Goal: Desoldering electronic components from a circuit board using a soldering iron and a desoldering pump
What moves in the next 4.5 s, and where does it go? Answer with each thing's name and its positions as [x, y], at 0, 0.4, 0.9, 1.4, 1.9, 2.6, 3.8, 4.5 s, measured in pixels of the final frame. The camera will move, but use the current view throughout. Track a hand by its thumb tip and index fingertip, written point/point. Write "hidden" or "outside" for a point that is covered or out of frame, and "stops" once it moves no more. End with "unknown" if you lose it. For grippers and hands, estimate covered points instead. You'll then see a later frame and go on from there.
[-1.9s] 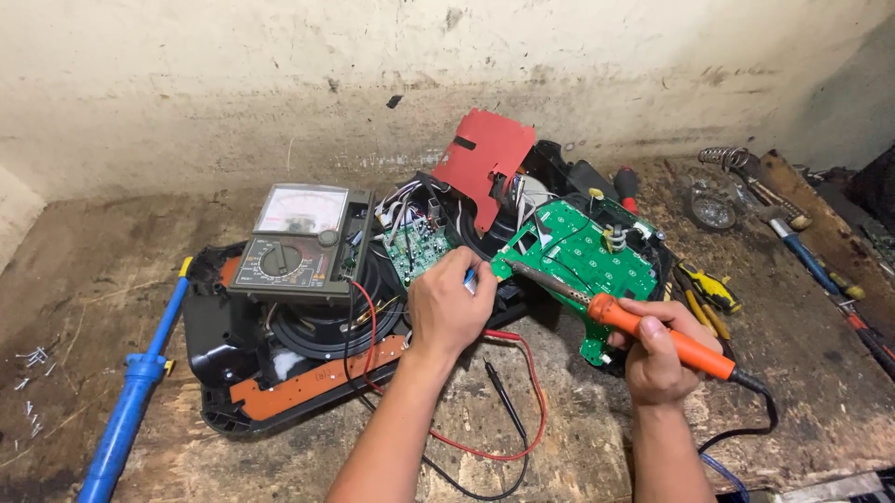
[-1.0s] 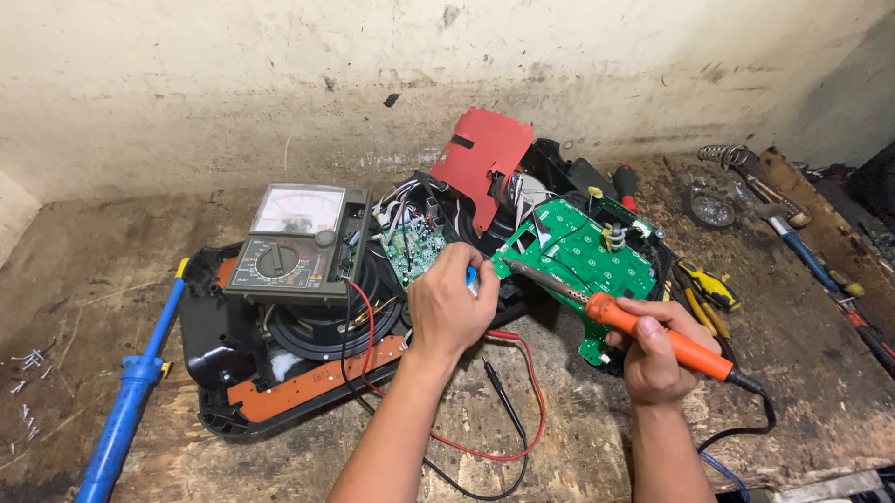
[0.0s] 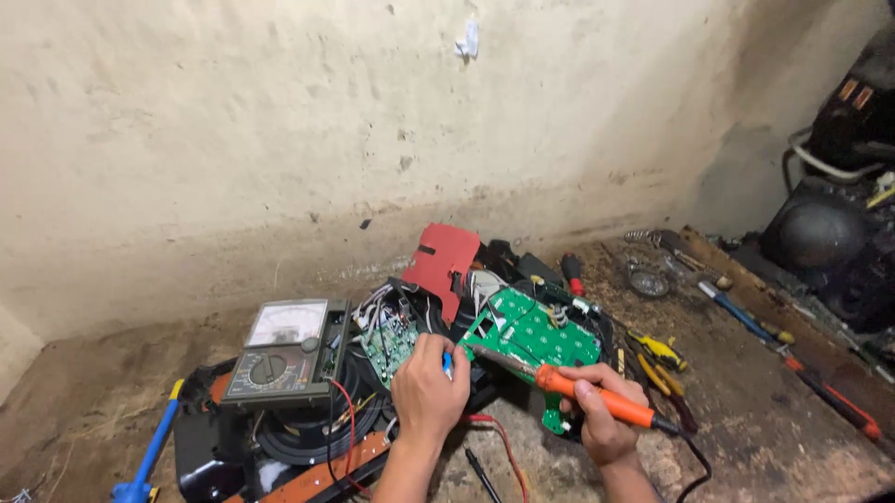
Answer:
orange soldering iron: [565, 386] [569, 389] [569, 389] [572, 391] [586, 381] [750, 357] outside [559, 393]
blue desoldering pump: [131, 492] [131, 492] [131, 492] [131, 492] [131, 492] outside outside [300, 317]
blue solder wire spool: [447, 362] [437, 362] [441, 365] [451, 368] [367, 452] outside stops
left hand: [458, 350]/[451, 360] [448, 346]/[444, 356] [453, 354]/[446, 359] [457, 356]/[453, 358] [395, 477]/[385, 483] outside outside [301, 347]/[325, 298]
right hand: [580, 383]/[563, 376] [580, 385]/[566, 375] [583, 387]/[568, 374] [586, 392]/[570, 379] [613, 391]/[596, 370] [749, 365]/[756, 348] outside [585, 410]/[570, 389]

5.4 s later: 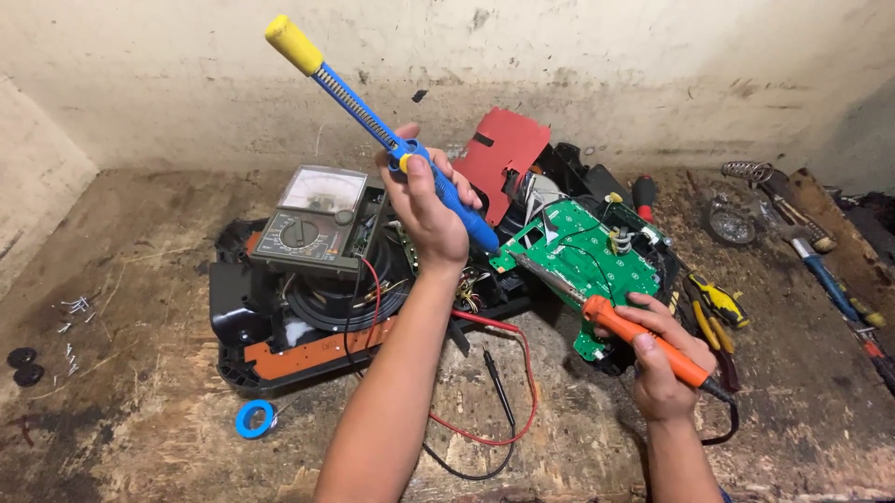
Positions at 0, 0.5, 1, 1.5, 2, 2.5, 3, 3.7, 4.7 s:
orange soldering iron: [608, 317] [608, 315] [609, 318] [608, 318] [606, 318] [606, 318] [614, 319] [518, 466] [612, 319]
blue desoldering pump: [407, 156] [414, 157] [412, 161] [413, 164] [447, 165] [451, 168] [427, 171] outside [394, 141]
left hand: [412, 159]/[417, 135] [425, 161]/[425, 137] [415, 167]/[400, 130] [415, 171]/[404, 134] [458, 179]/[441, 134] [467, 176]/[449, 143] [435, 184]/[415, 144] outside [373, 146]/[407, 119]
right hand: [637, 336]/[623, 313] [638, 333]/[624, 313] [636, 334]/[625, 316] [636, 334]/[624, 315] [636, 335]/[624, 316] [634, 336]/[623, 314] [650, 343]/[633, 317] outside/[521, 482] [641, 337]/[632, 314]

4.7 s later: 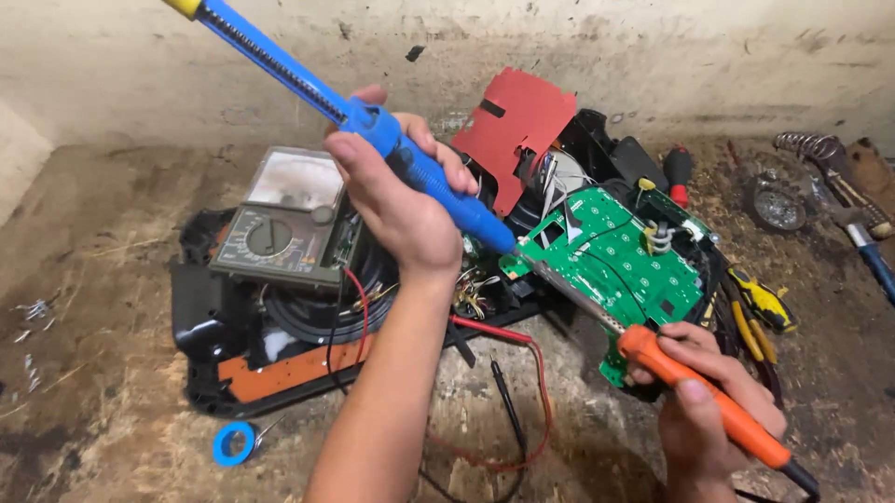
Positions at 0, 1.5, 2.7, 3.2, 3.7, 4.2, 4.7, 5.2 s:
orange soldering iron: [649, 352] [643, 339] [644, 340] [641, 334] [643, 329] [642, 328] [643, 328] [706, 358]
blue desoldering pump: [369, 130] [409, 123] [411, 123] [409, 123] [407, 124] [410, 128] [428, 134] [307, 233]
left hand: [332, 149]/[383, 102] [394, 133]/[416, 101] [395, 133]/[418, 103] [394, 134]/[417, 102] [391, 137]/[414, 105] [395, 144]/[416, 105] [418, 135]/[430, 117] [315, 230]/[363, 178]
right hand: [687, 382]/[673, 345] [694, 356]/[670, 339] [694, 358]/[674, 340] [691, 354]/[671, 338] [692, 348]/[670, 331] [692, 345]/[670, 330] [692, 350]/[667, 330] [787, 391]/[735, 363]

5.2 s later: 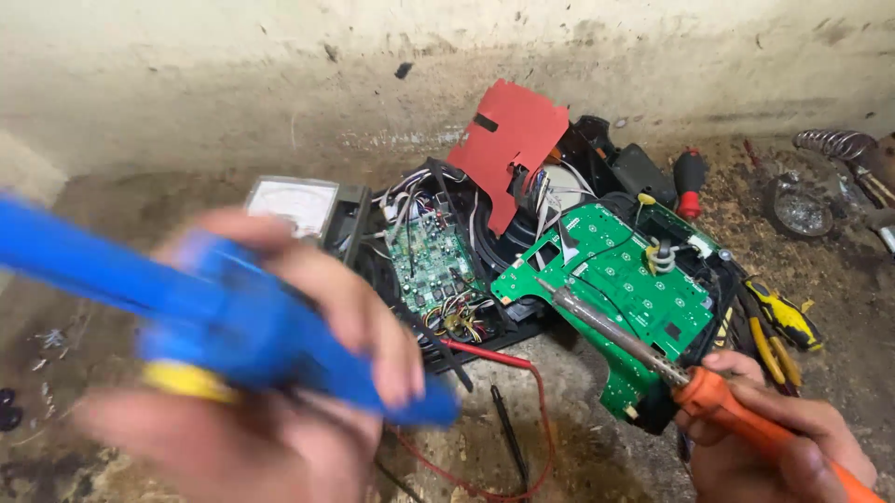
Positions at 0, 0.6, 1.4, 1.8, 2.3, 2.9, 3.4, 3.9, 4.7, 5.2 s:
orange soldering iron: [710, 398] outside [644, 362] [640, 354] [643, 353] [643, 353] [644, 353] [658, 363] [650, 367] [646, 367]
blue desoldering pump: [224, 319] [270, 240] [313, 167] [371, 152] [379, 156] [380, 163] [423, 193] [275, 174] [276, 183] [304, 177]
left hand: [223, 323]/[298, 245] outside [287, 199]/[346, 129] [350, 184]/[391, 126] [357, 186]/[393, 133] [356, 193]/[391, 137] [409, 220]/[416, 159] [249, 224]/[312, 130] [247, 234]/[308, 130] [270, 224]/[329, 132]
right hand: [800, 441]/[743, 404] outside [699, 389]/[670, 365] [695, 382]/[673, 362] [702, 385]/[681, 361] [697, 385]/[672, 353] [697, 386]/[672, 352] [724, 396]/[689, 372] [707, 398]/[679, 373] [705, 399]/[679, 375]

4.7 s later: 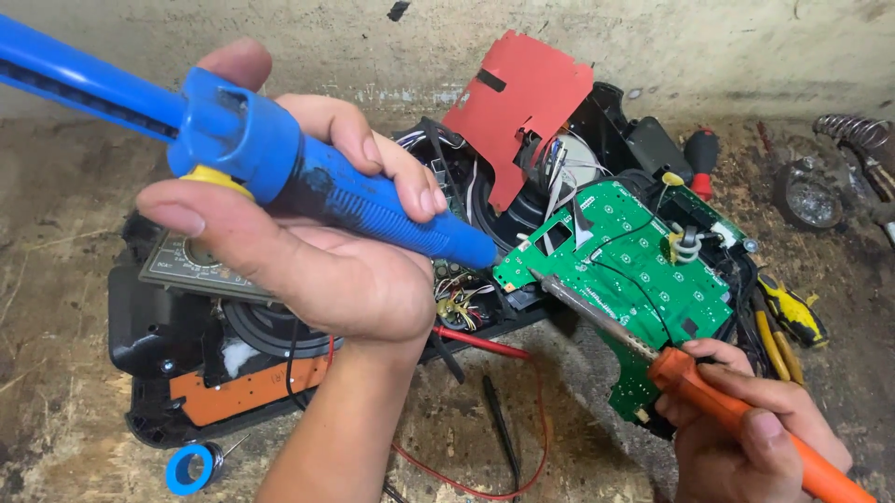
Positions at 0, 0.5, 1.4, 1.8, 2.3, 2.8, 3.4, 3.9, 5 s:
orange soldering iron: [682, 377] [677, 377] outside outside outside outside stops
blue desoldering pump: [235, 137] [272, 132] [526, 319] [849, 234] [777, 219] stops
large green circuit board: [629, 271] [629, 271] [629, 271] [629, 271] [629, 271] [638, 274] [638, 255] stops
left hand: [161, 211]/[274, 56] [203, 195]/[305, 62] unknown
right hand: [748, 416]/[708, 382] [746, 417]/[707, 384] outside outside outside [800, 302]/[800, 259] [559, 286]/[558, 247] [562, 283]/[559, 253] [571, 287]/[565, 260]

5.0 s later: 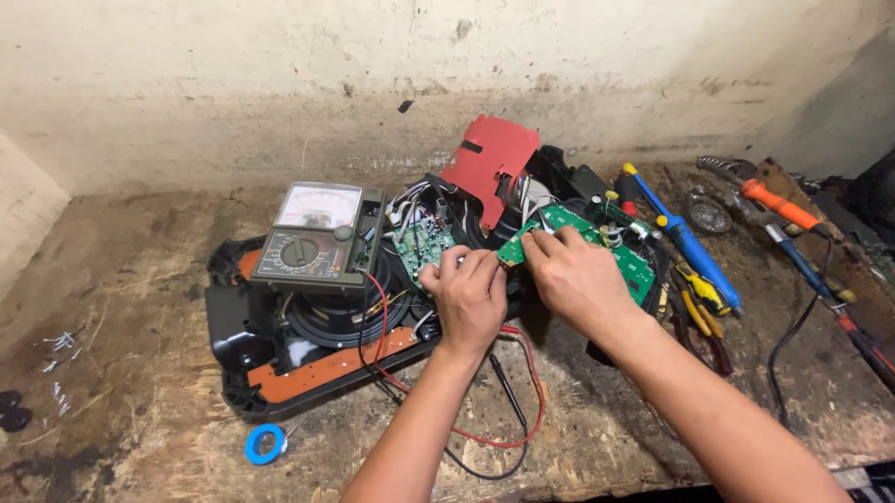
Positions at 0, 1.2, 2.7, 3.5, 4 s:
large green circuit board: [582, 250] [577, 241] [561, 215] [559, 217] [578, 261]
left hand: [501, 263]/[502, 261] [506, 253]/[507, 254] [539, 225]/[528, 216] [535, 231]/[522, 220] [508, 263]/[500, 249]
right hand: [537, 258]/[532, 244] [528, 247]/[529, 232] [551, 224]/[545, 207] [543, 233]/[543, 211] [777, 196]/[744, 200]

